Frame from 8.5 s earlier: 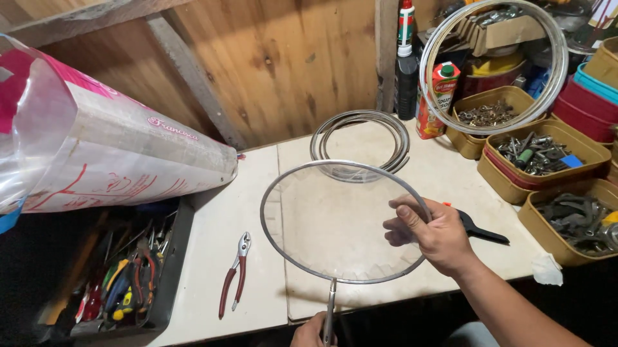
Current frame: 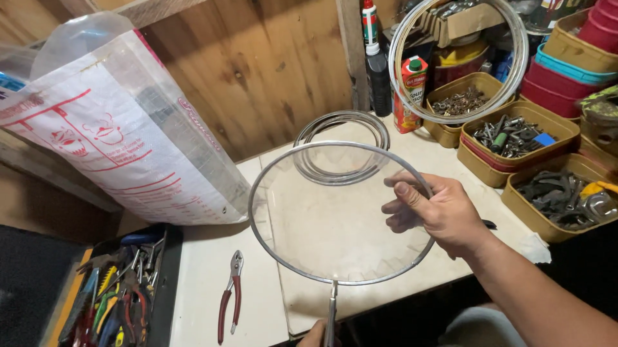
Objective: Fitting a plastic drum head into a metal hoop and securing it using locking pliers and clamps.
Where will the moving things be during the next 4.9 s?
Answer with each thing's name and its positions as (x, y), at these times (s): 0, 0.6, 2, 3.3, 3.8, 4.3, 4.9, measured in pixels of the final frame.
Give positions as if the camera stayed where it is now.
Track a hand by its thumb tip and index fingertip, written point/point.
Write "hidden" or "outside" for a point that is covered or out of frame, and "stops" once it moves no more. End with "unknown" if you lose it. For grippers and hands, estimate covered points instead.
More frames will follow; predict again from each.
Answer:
clear plastic drum head with metal hoop: (343, 213) (340, 217) (341, 232) (342, 234) (346, 232) (351, 232) (342, 229)
silver locking pliers: hidden (333, 314) (336, 325) (330, 325) (329, 325) (339, 327) (346, 326)
right hand: (399, 186)/(386, 184) (394, 190)/(382, 189) (375, 202)/(369, 203) (374, 206)/(367, 206) (376, 201)/(369, 202) (389, 204)/(390, 190) (388, 229)/(389, 238)

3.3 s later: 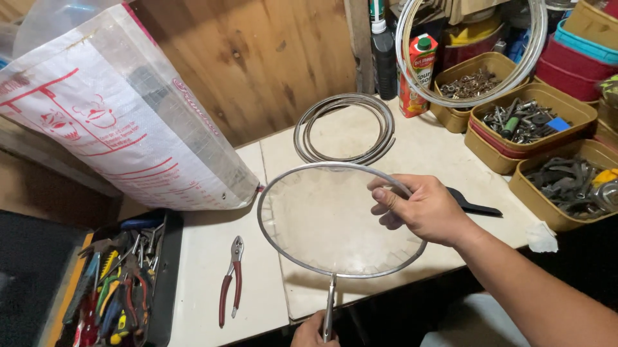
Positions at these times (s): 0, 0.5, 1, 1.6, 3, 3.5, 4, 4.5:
clear plastic drum head with metal hoop: (343, 220) (348, 217) (352, 218) (343, 214) (350, 212) stops
silver locking pliers: (329, 307) (328, 307) (338, 309) (346, 309) (337, 305) (333, 301) stops
left hand: (334, 341)/(336, 316) (328, 343)/(328, 310) (342, 338)/(344, 312) (355, 339)/(357, 322) (341, 336)/(346, 313) (338, 332)/(338, 312) (334, 328)/(335, 306) (330, 332)/(331, 304)
right hand: (377, 191)/(370, 191) (379, 186)/(372, 187) (392, 190)/(394, 175) (390, 215)/(391, 224) (396, 212)/(399, 223) (397, 208)/(400, 219) (395, 205)/(399, 217) (394, 204)/(400, 216)

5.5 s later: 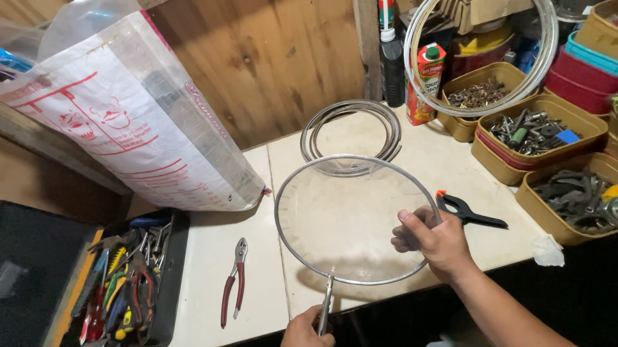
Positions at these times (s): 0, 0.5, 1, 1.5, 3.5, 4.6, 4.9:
clear plastic drum head with metal hoop: (357, 219) (352, 226) (370, 207) (360, 204) (349, 213) (355, 213) (355, 217)
silver locking pliers: (326, 306) (324, 310) (327, 308) (330, 306) (342, 303) (337, 306) (334, 308)
right hand: (401, 213)/(412, 231) (397, 220)/(404, 235) (406, 210)/(411, 213) (405, 204)/(411, 207) (391, 215)/(397, 216) (396, 213)/(403, 217) (395, 215)/(404, 220)

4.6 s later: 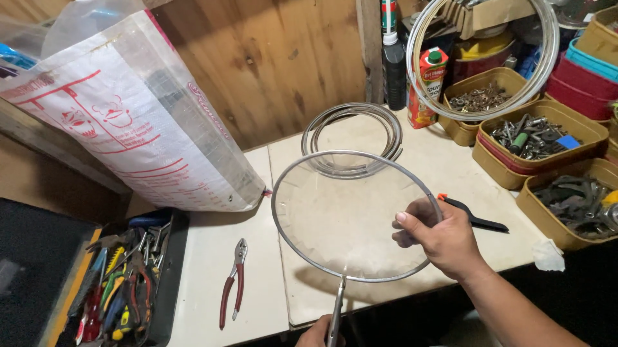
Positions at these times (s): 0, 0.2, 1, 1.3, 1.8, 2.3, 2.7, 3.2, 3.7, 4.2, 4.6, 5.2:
silver locking pliers: (337, 309) (334, 311) (335, 311) (335, 309) (332, 307) (332, 306) (330, 305) (329, 307) (327, 306) (326, 305) (323, 304) (319, 298)
left hand: (342, 341)/(342, 321) (339, 343)/(338, 319) (337, 342)/(337, 319) (337, 340)/(336, 314) (333, 340)/(334, 313) outside/(333, 313) outside/(328, 311) outside/(329, 313) outside/(326, 309) (324, 346)/(326, 309) (321, 342)/(323, 309) (315, 336)/(316, 299)

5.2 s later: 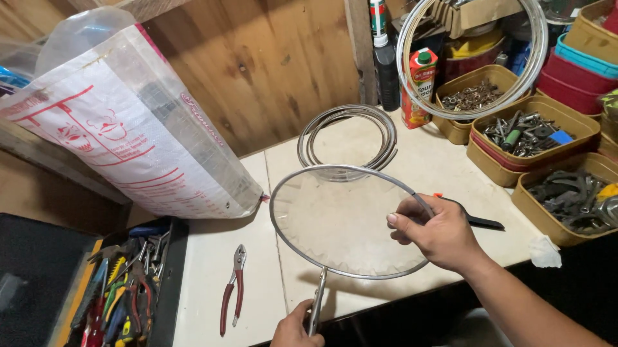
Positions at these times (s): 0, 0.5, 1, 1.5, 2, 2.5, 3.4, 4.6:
clear plastic drum head with metal hoop: (353, 222) (357, 221) (365, 222) (368, 226) (366, 227) (364, 227) (347, 218) (345, 219)
silver locking pliers: (318, 301) (315, 299) (331, 309) (333, 315) (335, 319) (337, 316) (337, 313) (329, 309)
left hand: (314, 339)/(315, 302) (309, 337)/(313, 300) (330, 346)/(334, 315) outside/(337, 319) outside/(340, 322) outside/(344, 324) outside/(345, 324) (331, 345)/(334, 311)
right hand: (391, 217)/(398, 222) (395, 216)/(402, 222) (405, 202)/(398, 189) (406, 196)/(395, 187) (404, 197)/(393, 189) (402, 199)/(392, 191) (392, 219)/(393, 220) (393, 218)/(393, 222)

